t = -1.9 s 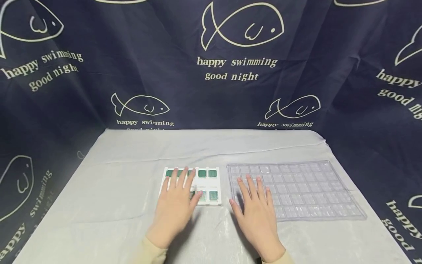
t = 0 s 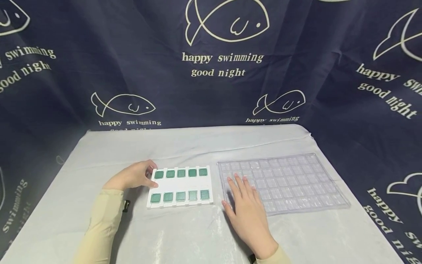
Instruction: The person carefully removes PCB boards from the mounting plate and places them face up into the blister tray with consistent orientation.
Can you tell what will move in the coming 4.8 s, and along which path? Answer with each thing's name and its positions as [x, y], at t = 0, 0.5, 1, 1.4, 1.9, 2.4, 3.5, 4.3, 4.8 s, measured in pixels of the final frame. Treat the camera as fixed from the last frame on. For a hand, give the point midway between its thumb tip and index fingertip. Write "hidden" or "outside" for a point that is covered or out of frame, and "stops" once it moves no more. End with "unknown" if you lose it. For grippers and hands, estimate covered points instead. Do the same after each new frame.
small green square PCB: [203, 172] [203, 172] [203, 172] [203, 172] [202, 172] [202, 172] [206, 169] [224, 166] [225, 166]
right hand: [230, 191] [227, 193] [224, 174] [210, 169] [205, 174] [205, 174] [208, 170] [228, 167] [229, 167]

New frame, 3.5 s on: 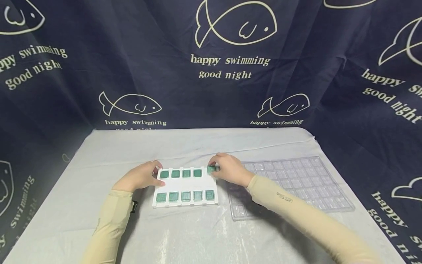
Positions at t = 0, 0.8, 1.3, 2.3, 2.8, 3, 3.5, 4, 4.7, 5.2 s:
small green square PCB: [212, 169] [229, 167] [231, 167] [229, 168] [229, 167] [229, 168] [229, 168] [229, 168] hidden hidden
right hand: [214, 171] [233, 168] [234, 168] [232, 169] [232, 169] [232, 169] [233, 168] [232, 167] [219, 165] [206, 169]

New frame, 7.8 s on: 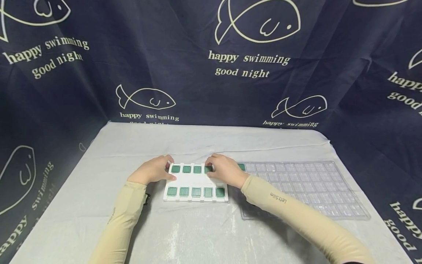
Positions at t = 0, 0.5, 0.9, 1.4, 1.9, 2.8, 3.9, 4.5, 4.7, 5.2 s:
small green square PCB: [208, 169] [208, 169] [208, 169] [212, 169] [217, 170] [232, 173] [243, 174] stops
right hand: [210, 172] [210, 171] [210, 171] [213, 171] [219, 172] [235, 175] [246, 176] stops

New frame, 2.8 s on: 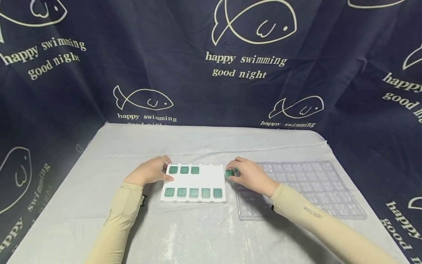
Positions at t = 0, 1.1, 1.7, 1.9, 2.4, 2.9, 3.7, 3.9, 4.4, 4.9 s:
small green square PCB: [229, 173] [241, 175] stops
right hand: [233, 176] [244, 176] [243, 177] [243, 177] [243, 178] [243, 178] [244, 177] [244, 177] [241, 175] [232, 172]

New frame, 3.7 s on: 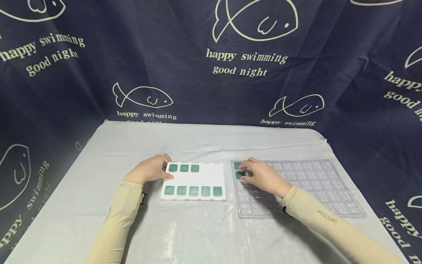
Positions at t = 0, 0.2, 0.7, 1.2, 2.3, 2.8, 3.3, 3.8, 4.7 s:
right hand: [244, 175] [244, 175] [241, 174] [232, 170] [208, 167] [198, 168] stops

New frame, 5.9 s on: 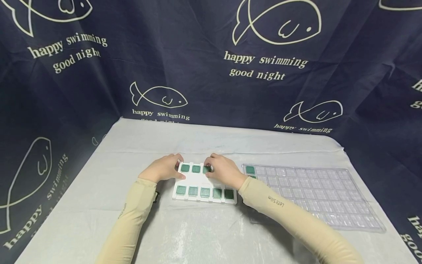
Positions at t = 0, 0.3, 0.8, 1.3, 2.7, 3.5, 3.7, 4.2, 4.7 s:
small green square PCB: [207, 169] [207, 169] [208, 169] [208, 171] [215, 174] [222, 177] [224, 178] [230, 180] [239, 183]
right hand: [209, 171] [209, 171] [209, 171] [210, 173] [217, 176] [224, 179] [226, 179] [233, 182] [242, 186]

